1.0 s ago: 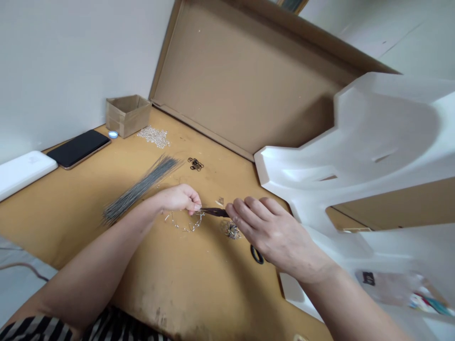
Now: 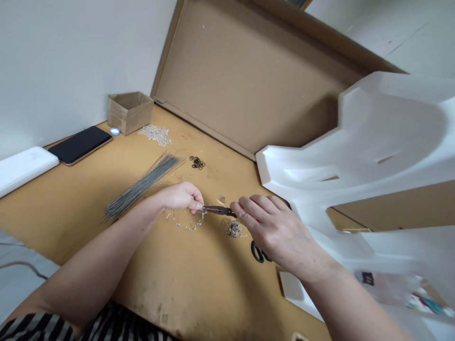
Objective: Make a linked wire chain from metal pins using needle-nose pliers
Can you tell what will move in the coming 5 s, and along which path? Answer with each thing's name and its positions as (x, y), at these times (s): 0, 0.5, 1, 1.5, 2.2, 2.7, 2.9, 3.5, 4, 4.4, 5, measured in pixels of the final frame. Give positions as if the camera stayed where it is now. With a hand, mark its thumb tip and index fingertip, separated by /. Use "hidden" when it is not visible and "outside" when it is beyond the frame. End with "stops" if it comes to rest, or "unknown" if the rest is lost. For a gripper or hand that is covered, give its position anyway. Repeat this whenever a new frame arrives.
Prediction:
linked wire chain: (187, 221) (189, 220) (189, 219) (189, 218) (190, 219) (190, 219) (191, 219) (190, 218) (192, 217) stops

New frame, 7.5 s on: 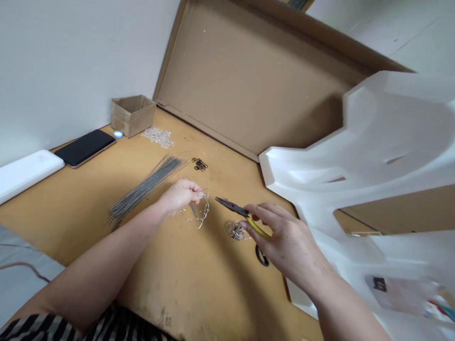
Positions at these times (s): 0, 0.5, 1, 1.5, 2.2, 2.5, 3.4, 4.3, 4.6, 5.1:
yellow-handled needle-nose pliers: (244, 213) (221, 199) (219, 199) (215, 209) (221, 211) (231, 204) (222, 208) (217, 207) (215, 207) (226, 203)
linked wire chain: (198, 212) (196, 221) (195, 225) (198, 227) (198, 227) (197, 217) (193, 211) (194, 210) stops
left hand: (201, 195)/(200, 198) (206, 203)/(203, 206) (206, 207)/(202, 210) (206, 209)/(206, 209) (208, 211)/(205, 210) (204, 200)/(202, 201) (201, 196)/(195, 196) (196, 191)/(194, 191) stops
right hand: (244, 217)/(238, 210) (212, 204)/(212, 195) (212, 203)/(211, 194) (215, 210)/(205, 208) (216, 210)/(209, 206) (222, 207)/(221, 199) (216, 211)/(214, 207) (211, 208)/(212, 206) (211, 208)/(213, 205) (220, 206)/(221, 201)

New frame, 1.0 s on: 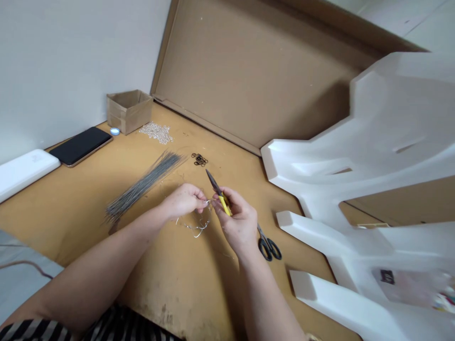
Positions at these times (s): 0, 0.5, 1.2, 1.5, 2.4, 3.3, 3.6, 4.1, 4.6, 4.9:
yellow-handled needle-nose pliers: (220, 195) (216, 205) (222, 207) (232, 200) (223, 204) (218, 203) (216, 203) (227, 199) (221, 203) (221, 202)
linked wire chain: (196, 222) (199, 224) (199, 224) (197, 214) (193, 208) (195, 207) (195, 206) (194, 204) (191, 206) (190, 207)
left hand: (207, 203)/(203, 207) (206, 206)/(207, 206) (209, 207)/(206, 207) (205, 197)/(202, 197) (201, 192)/(195, 192) (196, 188)/(194, 187) (196, 186)/(193, 188) (195, 184)/(193, 187) (195, 185)/(194, 189) (196, 189)/(195, 190)
right hand: (212, 199)/(211, 190) (216, 206)/(205, 204) (216, 206)/(209, 202) (223, 203)/(222, 194) (217, 207)/(216, 203) (212, 204)/(213, 202) (211, 204)/(214, 201) (221, 202)/(223, 196) (215, 204)/(217, 201) (217, 206)/(218, 202)

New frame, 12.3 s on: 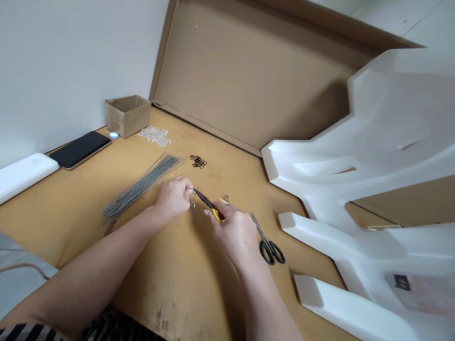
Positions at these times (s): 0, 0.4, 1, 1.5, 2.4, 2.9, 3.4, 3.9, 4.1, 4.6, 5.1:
yellow-handled needle-nose pliers: (214, 208) (216, 205) (214, 204) (213, 205) (217, 205) (227, 212) (213, 216) stops
linked wire chain: (192, 202) (189, 206) (187, 206) (187, 207) (188, 207) (189, 210) (189, 222) (189, 239) (191, 240) stops
left hand: (188, 191)/(191, 193) (192, 188)/(193, 192) (190, 186)/(191, 190) (191, 187)/(191, 191) (190, 187)/(191, 188) (198, 192)/(195, 193) (199, 202)/(195, 205) (203, 223)/(201, 226) (205, 223)/(203, 227) (202, 222)/(204, 223) (204, 227)/(207, 225)
right hand: (209, 209)/(208, 210) (211, 205)/(211, 208) (207, 205)/(207, 200) (206, 205)/(207, 204) (208, 207)/(210, 202) (223, 218)/(225, 216) (205, 217)/(212, 216) (209, 220)/(202, 220) (212, 221)/(208, 227) (214, 225)/(215, 230) (213, 223)/(214, 230)

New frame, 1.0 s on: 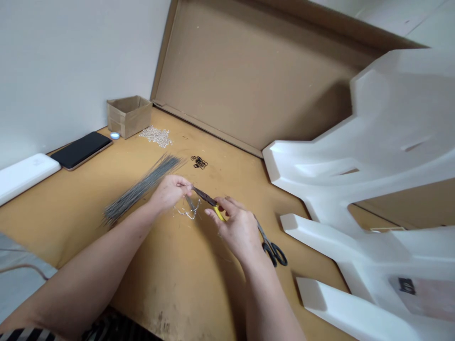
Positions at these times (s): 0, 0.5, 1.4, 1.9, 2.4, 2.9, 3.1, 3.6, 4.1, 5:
yellow-handled needle-nose pliers: (215, 206) (214, 206) (218, 206) (228, 213) (214, 217) stops
linked wire chain: (188, 207) (188, 208) (190, 208) (191, 211) (190, 223) (190, 240) (192, 241) (191, 242) (192, 245) (189, 245)
left hand: (192, 186)/(192, 190) (192, 188)/(192, 192) (191, 188)/(192, 189) (200, 193)/(196, 194) (200, 203)/(196, 206) (204, 224)/(202, 227) (206, 224)/(204, 228) (204, 223)/(205, 225) (206, 229)/(209, 226) (202, 227)/(203, 230)
right hand: (209, 206)/(208, 201) (207, 206)/(209, 205) (209, 209)/(211, 203) (224, 219)/(227, 217) (206, 218)/(213, 217) (210, 221)/(203, 221) (214, 222)/(209, 229) (216, 227)/(216, 232) (214, 224)/(215, 231) (209, 239)/(213, 246)

